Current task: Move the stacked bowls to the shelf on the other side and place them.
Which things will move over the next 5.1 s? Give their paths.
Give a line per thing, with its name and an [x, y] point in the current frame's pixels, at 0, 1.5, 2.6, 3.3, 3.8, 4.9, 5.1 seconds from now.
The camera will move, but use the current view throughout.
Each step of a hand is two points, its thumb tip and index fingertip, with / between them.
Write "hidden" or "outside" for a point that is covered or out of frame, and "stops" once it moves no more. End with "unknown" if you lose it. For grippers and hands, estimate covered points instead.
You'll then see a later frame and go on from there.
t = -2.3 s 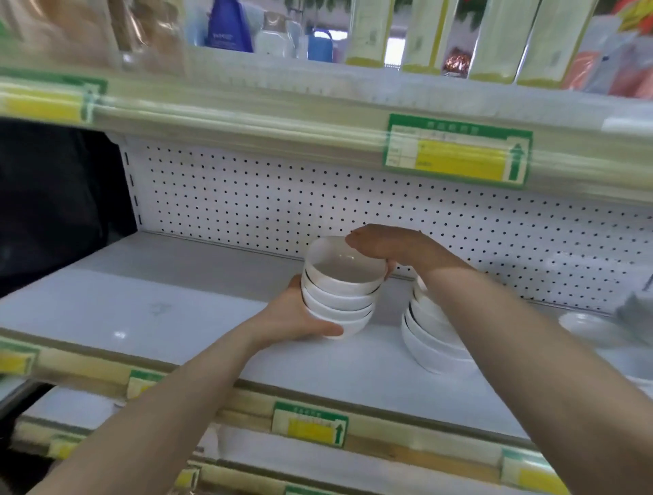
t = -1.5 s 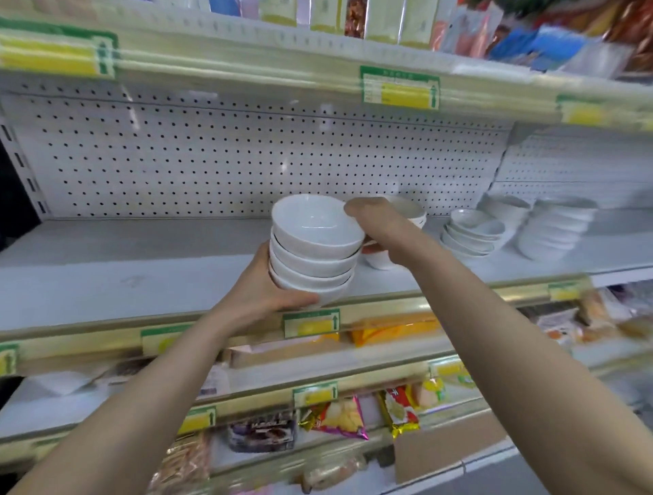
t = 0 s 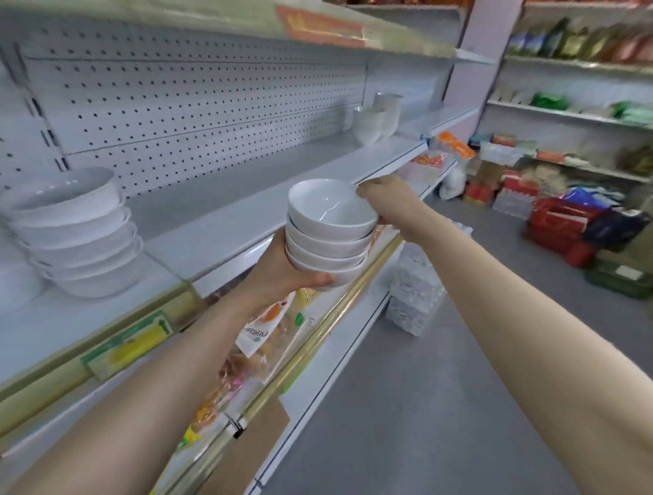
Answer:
stack of four white bowls: [330, 232] [364, 121] [351, 125] [350, 127] [350, 132] stops
left hand: [339, 280]/[329, 225] [377, 140]/[359, 123] [361, 142]/[351, 122] [360, 142]/[345, 129] [333, 126]/[324, 114] [229, 371]/[165, 354] [94, 478]/outside
right hand: [363, 196]/[363, 197] [370, 104]/[369, 107] [342, 107]/[352, 104] [343, 103]/[340, 111] [341, 103]/[330, 99] [208, 291]/[165, 301] [82, 356]/[5, 378]

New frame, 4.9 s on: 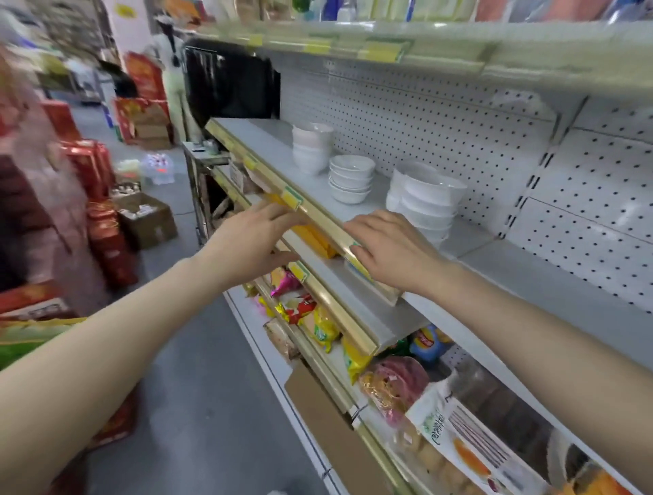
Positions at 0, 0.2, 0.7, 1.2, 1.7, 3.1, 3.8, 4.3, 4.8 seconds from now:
stack of four white and cream bowls: [312, 148] [312, 148] [312, 148] [312, 148] [313, 146] [280, 156] [352, 253] [528, 412] outside
left hand: [297, 258]/[303, 220] [274, 225]/[277, 193] [272, 181]/[272, 151] [281, 159]/[282, 135] [301, 161]/[312, 144] [253, 177]/[278, 154] [308, 277]/[342, 240] [420, 414]/[509, 386] outside
right hand: [355, 247]/[348, 228] [322, 211]/[316, 196] [302, 162]/[303, 146] [318, 108]/[331, 105] [330, 126]/[333, 135] [304, 148]/[304, 149] [401, 254]/[409, 251] outside outside

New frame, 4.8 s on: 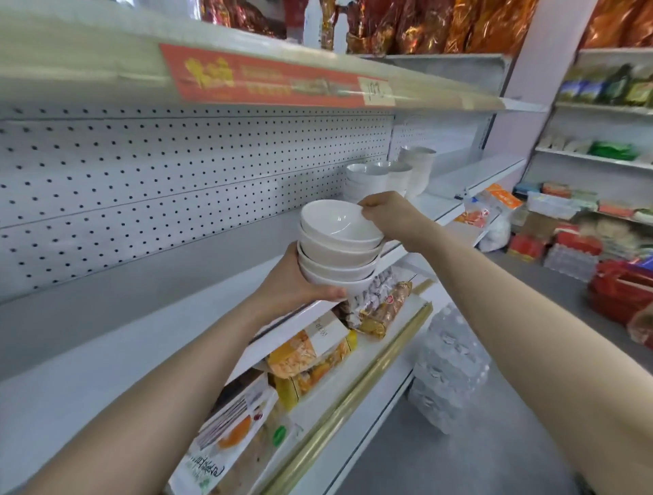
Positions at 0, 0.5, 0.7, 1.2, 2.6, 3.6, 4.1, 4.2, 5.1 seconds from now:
stack of four white and cream bowls: [340, 246] [331, 212] [333, 203] [338, 199] [332, 203] stops
left hand: [349, 294]/[331, 242] [345, 237]/[315, 215] [348, 226]/[317, 205] [349, 222]/[328, 199] [309, 226]/[294, 205] outside outside outside outside
right hand: [371, 213]/[352, 214] [345, 184]/[334, 184] [341, 174]/[339, 185] [336, 173]/[345, 177] [323, 167]/[309, 161] outside outside outside outside

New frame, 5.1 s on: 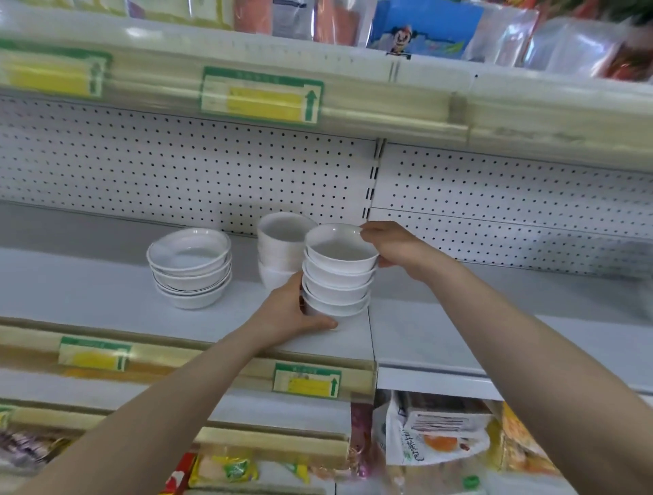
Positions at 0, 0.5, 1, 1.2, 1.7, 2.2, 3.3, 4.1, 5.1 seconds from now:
stack of five small white bowls: [339, 269] [369, 268] [471, 263] [516, 270] [611, 279] [649, 286] outside [640, 289] [640, 289]
left hand: [337, 324]/[324, 273] [367, 320]/[366, 281] [474, 308]/[450, 266] [522, 316]/[500, 274] [615, 321]/[584, 277] outside/[613, 279] [649, 314]/[638, 272] [587, 299]/[558, 262] [299, 296]/[266, 238]
right hand: [364, 235]/[351, 240] [394, 238]/[386, 242] [500, 235]/[509, 234] [549, 244]/[548, 244] [633, 252]/[640, 254] outside outside [634, 227]/[612, 225] [342, 238]/[338, 219]

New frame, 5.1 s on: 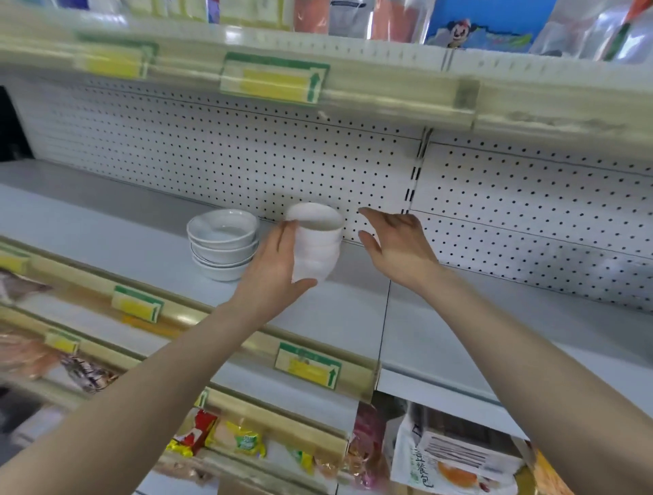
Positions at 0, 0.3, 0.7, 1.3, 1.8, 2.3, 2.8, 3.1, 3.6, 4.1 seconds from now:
stack of three deep white bowls: [314, 241] [314, 240] [315, 243] [396, 273] [552, 309] [625, 332] [620, 324] [617, 324] [626, 321] [626, 321]
left hand: [314, 284]/[290, 224] [316, 282]/[288, 239] [323, 275]/[294, 242] [403, 314]/[382, 266] [559, 353]/[523, 301] [639, 372]/[589, 318] [634, 365]/[589, 313] [631, 364]/[586, 311] [586, 348]/[559, 298] [395, 276]/[394, 240]
right hand: [364, 233]/[365, 214] [331, 211]/[336, 205] [348, 218]/[336, 217] [444, 249]/[427, 249] [618, 288]/[627, 301] outside/[651, 290] outside/[646, 287] outside/[646, 288] [639, 264]/[623, 260] [467, 234]/[458, 211]

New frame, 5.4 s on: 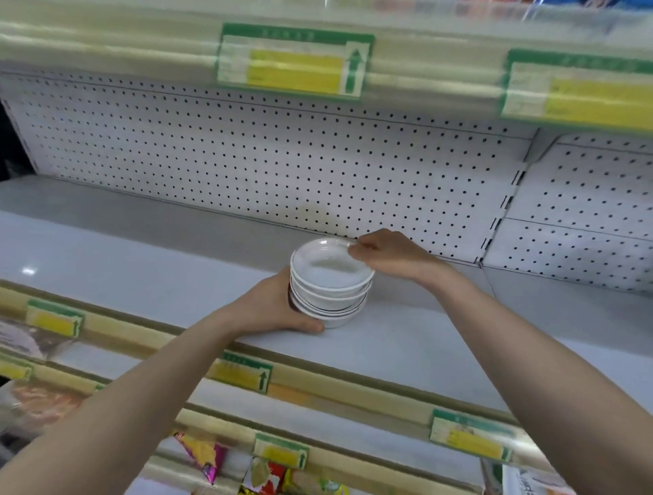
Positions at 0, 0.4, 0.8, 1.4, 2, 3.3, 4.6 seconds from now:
stack of shallow white dishes: [330, 281] [330, 279] [396, 292] outside outside outside outside
left hand: [324, 330]/[319, 266] [321, 330]/[328, 273] [383, 341]/[403, 282] [635, 369]/[628, 312] outside/[652, 314] outside/[649, 312] outside/[652, 315]
right hand: [355, 247]/[372, 259] [361, 249]/[377, 260] [431, 266]/[447, 280] outside outside outside outside

